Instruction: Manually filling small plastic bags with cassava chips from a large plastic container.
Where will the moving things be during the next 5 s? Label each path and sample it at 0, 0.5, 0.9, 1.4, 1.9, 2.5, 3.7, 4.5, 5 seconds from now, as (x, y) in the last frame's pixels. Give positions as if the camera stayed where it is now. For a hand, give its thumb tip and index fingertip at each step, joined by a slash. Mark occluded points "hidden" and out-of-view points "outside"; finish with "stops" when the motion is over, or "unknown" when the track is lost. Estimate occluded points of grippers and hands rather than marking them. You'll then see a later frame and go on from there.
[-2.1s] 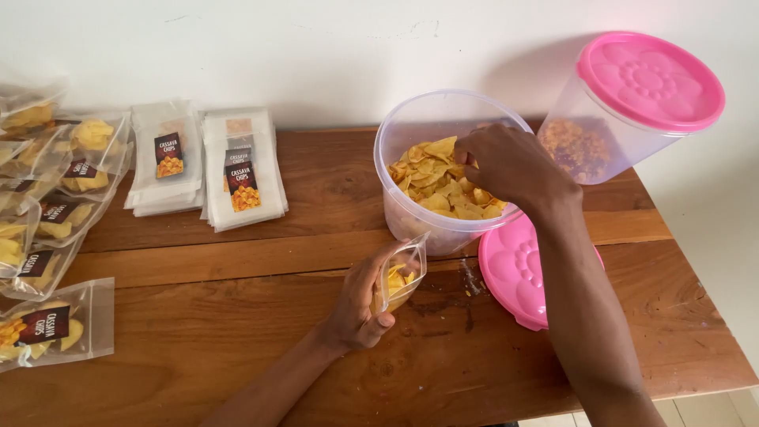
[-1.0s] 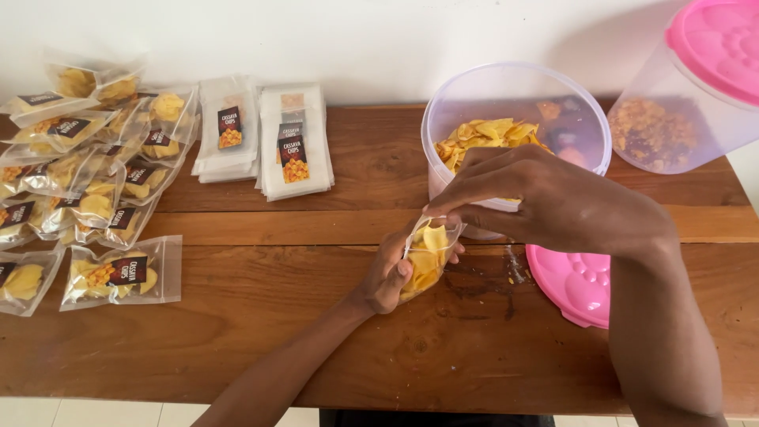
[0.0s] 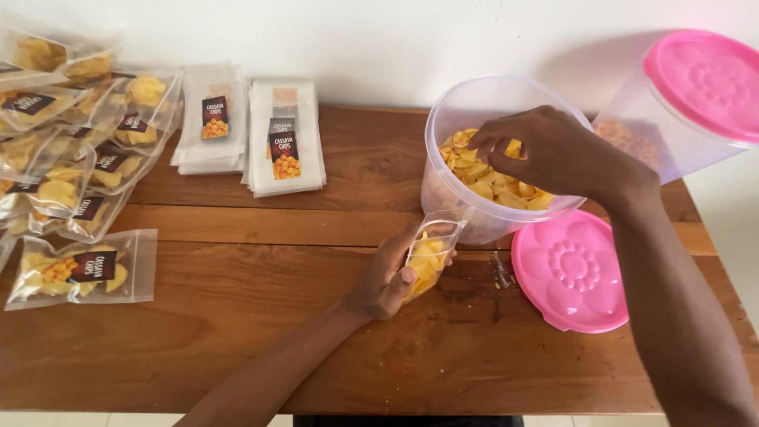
yellow cassava chip: hidden hidden (493, 152) (492, 145) (481, 227) (486, 237) (436, 247) (430, 253) hidden
left hand: (412, 272)/(452, 229) (405, 273)/(447, 229) (414, 274)/(450, 231) (405, 266)/(452, 232) (421, 264)/(461, 249) (424, 280)/(460, 250) (401, 256)/(450, 240) (403, 255)/(455, 226) (403, 255)/(454, 235)
right hand: (481, 156)/(471, 151) (464, 172)/(456, 155) (468, 167)/(468, 152) (507, 146)/(495, 137) (490, 216)/(464, 211) (486, 222)/(459, 228) (471, 245)/(448, 243) (469, 256)/(423, 238) (468, 266)/(422, 244)

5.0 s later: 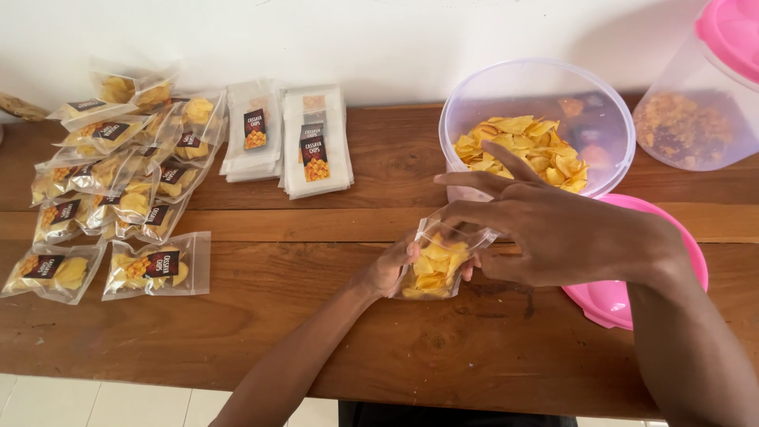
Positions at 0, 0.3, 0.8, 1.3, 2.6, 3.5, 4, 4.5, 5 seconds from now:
clear zip bag of cassava chips: (439, 261) (444, 260) (451, 263) (458, 266) (444, 251) (431, 243) (421, 237) (428, 242) (453, 218)
yellow cassava chip: hidden hidden hidden hidden (548, 162) (434, 216) (427, 217) hidden hidden
left hand: (416, 250)/(474, 228) (420, 255)/(476, 237) (420, 285)/(484, 245) (435, 286)/(492, 249) (419, 251)/(478, 241) (409, 239)/(471, 222) (402, 231)/(463, 218) (410, 226)/(471, 212) (470, 199)/(482, 169)
right hand: (474, 259)/(429, 238) (471, 253)/(431, 237) (519, 178)/(517, 163) (533, 183)/(531, 188) (554, 153)/(540, 132) (454, 201)/(440, 200) (458, 225)/(431, 208) (472, 239)/(433, 212) (504, 185)/(488, 160)

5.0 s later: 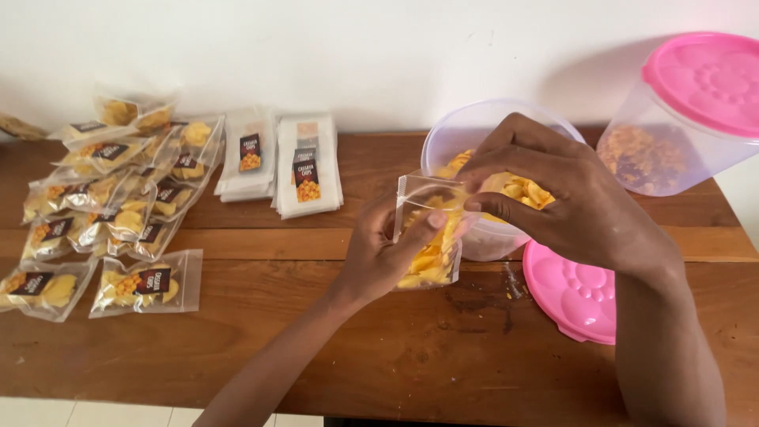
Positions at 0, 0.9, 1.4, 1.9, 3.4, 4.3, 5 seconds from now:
clear zip bag of cassava chips: (428, 234) (455, 203) (445, 210) (454, 207) (459, 211) (457, 180) (456, 175)
left hand: (442, 218)/(453, 191) (444, 164)/(464, 148) (451, 172)/(459, 159) (450, 173)/(453, 158) (452, 168)/(456, 182) (427, 145)/(413, 172) (462, 186)/(455, 153)
right hand: (471, 205)/(456, 184) (503, 169)/(504, 167) (487, 174)/(488, 169) (485, 171)/(489, 171) (474, 174)/(483, 174) (494, 147)/(509, 163) (480, 163)/(484, 161)

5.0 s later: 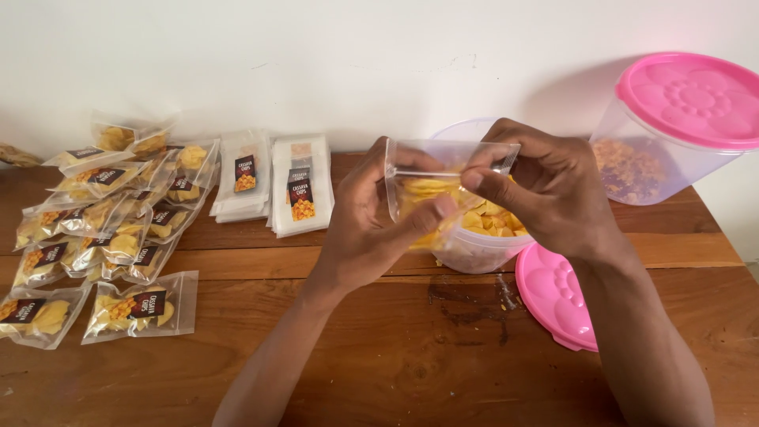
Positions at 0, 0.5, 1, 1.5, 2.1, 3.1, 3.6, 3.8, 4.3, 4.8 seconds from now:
clear zip bag of cassava chips: (439, 193) (418, 193) (351, 269) (178, 250) (93, 267) stops
clear zip bag with cassava chips label: (301, 191) (301, 191) (301, 191) (301, 191) (301, 191) (301, 191) (294, 179) (302, 179) (295, 183) (284, 185)
left hand: (447, 203)/(441, 171) (390, 166)/(408, 170) (341, 286)/(303, 257) (216, 293)/(184, 280) (200, 302)/(174, 287) (314, 311)/(307, 303) (331, 211)/(317, 190) (324, 204)/(320, 193) (315, 204)/(296, 180) (244, 174)/(282, 155)
right hand: (465, 180)/(469, 178) (468, 189)/(447, 136) (412, 247)/(392, 255) (226, 242)/(214, 239) (139, 255)/(132, 246) (333, 206)/(336, 212) (336, 201)/(336, 201) (343, 198)/(345, 199) (335, 195)/(340, 197) (332, 206)/(334, 210)

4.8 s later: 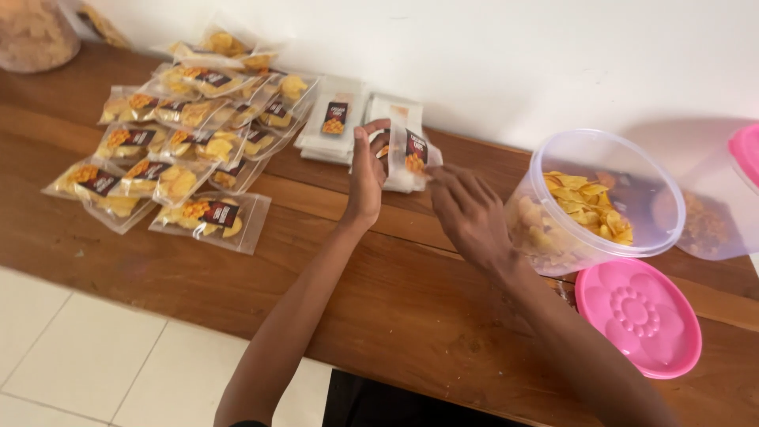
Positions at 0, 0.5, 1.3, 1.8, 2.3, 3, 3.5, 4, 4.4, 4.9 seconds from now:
clear zip bag with cassava chips label: (412, 154) (629, 177) outside outside (753, 122) (693, 123) (727, 143) (695, 152) (709, 170) (694, 160)
left hand: (356, 131)/(386, 124) (593, 161)/(598, 146) (706, 184)/(682, 180) (720, 195)/(689, 195) (661, 173)/(660, 176) (618, 152)/(607, 169) (652, 180)/(639, 195) (553, 120)/(648, 114) (573, 129)/(640, 142) (592, 119)/(616, 112)
right hand: (432, 186)/(430, 190) (617, 198)/(659, 158) (660, 215)/(681, 164) (671, 227)/(692, 173) (649, 179)/(665, 168) (658, 169)/(669, 187) (643, 165)/(647, 146) (654, 192)/(668, 154) (645, 199)/(636, 177) (644, 200)/(670, 148)

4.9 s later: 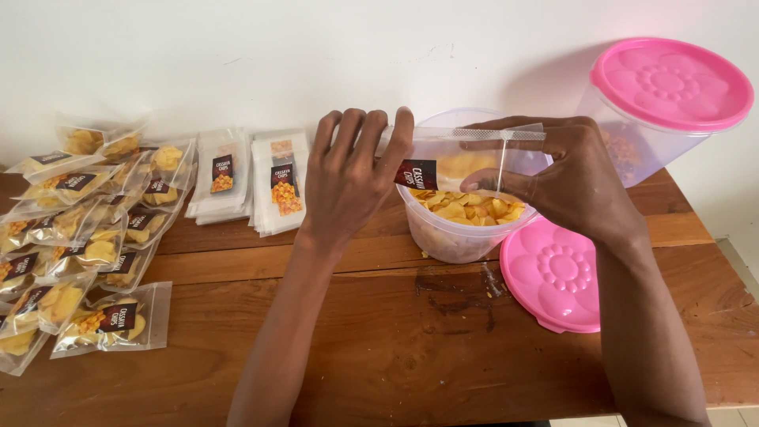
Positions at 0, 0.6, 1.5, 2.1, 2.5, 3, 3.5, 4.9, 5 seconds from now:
clear zip bag with cassava chips label: (439, 163) (416, 159) (373, 208) (372, 206) (372, 210) (383, 204) (380, 207) (389, 202) (383, 201)
yellow cassava chip: hidden hidden (447, 142) (427, 174) hidden hidden hidden hidden hidden
left hand: (397, 123)/(405, 112) (436, 193)/(407, 140) (397, 226)/(414, 177) (399, 224)/(417, 164) (395, 225)/(407, 166) (398, 232)/(404, 171) (408, 235)/(420, 185) (400, 220)/(409, 194) (405, 226)/(418, 189)
right hand: (462, 194)/(466, 134) (480, 122)/(459, 125) (466, 155)/(459, 124) (454, 173)/(434, 153) (457, 159)/(447, 148) (462, 170)/(465, 162) (468, 167)/(465, 166) (444, 196)/(463, 168) (453, 193)/(464, 169)

